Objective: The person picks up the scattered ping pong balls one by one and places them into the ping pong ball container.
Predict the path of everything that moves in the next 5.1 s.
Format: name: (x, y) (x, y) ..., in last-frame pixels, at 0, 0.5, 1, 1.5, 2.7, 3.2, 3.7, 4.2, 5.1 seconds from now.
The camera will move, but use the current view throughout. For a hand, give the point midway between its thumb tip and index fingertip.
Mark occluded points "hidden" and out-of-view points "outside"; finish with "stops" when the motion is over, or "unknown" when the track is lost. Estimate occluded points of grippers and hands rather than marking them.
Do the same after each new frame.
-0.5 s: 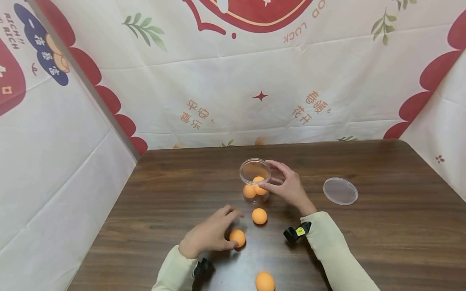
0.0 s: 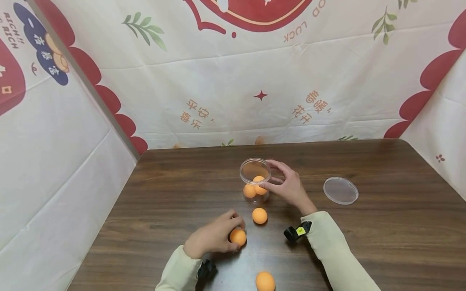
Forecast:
orange ping pong ball: (238, 238) (238, 236) (237, 224) (232, 195) (245, 167) (248, 169) (248, 169) (248, 168) (249, 178)
left hand: (249, 239) (249, 240) (247, 227) (243, 197) (255, 168) stops

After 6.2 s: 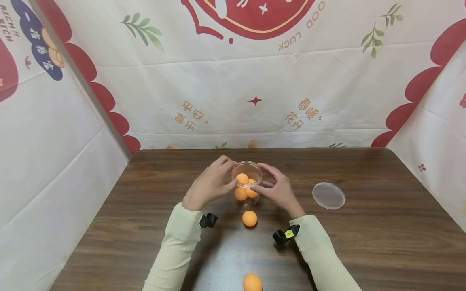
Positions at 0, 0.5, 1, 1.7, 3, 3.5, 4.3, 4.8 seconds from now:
orange ping pong ball: (250, 218) (250, 218) (250, 218) (250, 218) (250, 219) (248, 217) (238, 207) (231, 198)
left hand: (245, 174) (243, 181) (244, 189) (255, 205) (261, 220) (258, 220) (249, 208) (241, 199)

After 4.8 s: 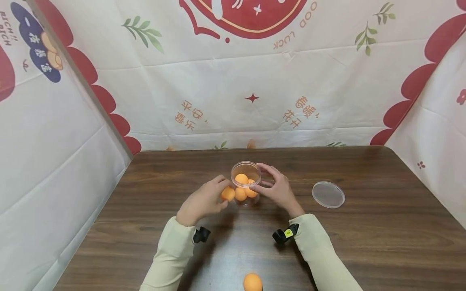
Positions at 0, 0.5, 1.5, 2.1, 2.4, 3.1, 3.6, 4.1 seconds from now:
orange ping pong ball: (228, 194) (226, 183) (238, 161) (242, 167) (243, 167) (248, 172) stops
left hand: (238, 195) (237, 184) (247, 163) (252, 168) (253, 169) (253, 170) (250, 169) (243, 169)

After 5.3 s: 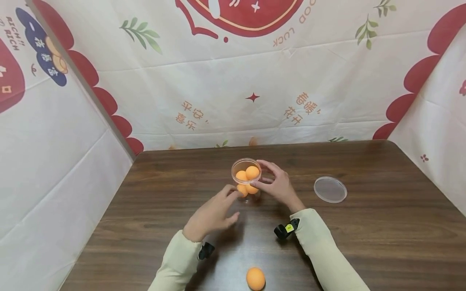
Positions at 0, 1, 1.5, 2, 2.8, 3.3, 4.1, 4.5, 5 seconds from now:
orange ping pong ball: (256, 279) (256, 279) (256, 279) (257, 280) (245, 240) (237, 218) (227, 194) (223, 184) (221, 174)
left hand: (248, 204) (271, 270) (268, 285) (270, 287) (256, 242) (245, 219) (236, 196) (232, 186) (229, 176)

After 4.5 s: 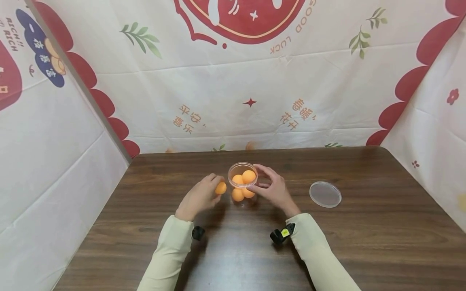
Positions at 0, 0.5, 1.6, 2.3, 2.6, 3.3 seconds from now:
orange ping pong ball: (220, 188) (217, 178) (238, 173) (238, 174) (236, 184) (236, 184)
left hand: (229, 189) (226, 180) (248, 174) stops

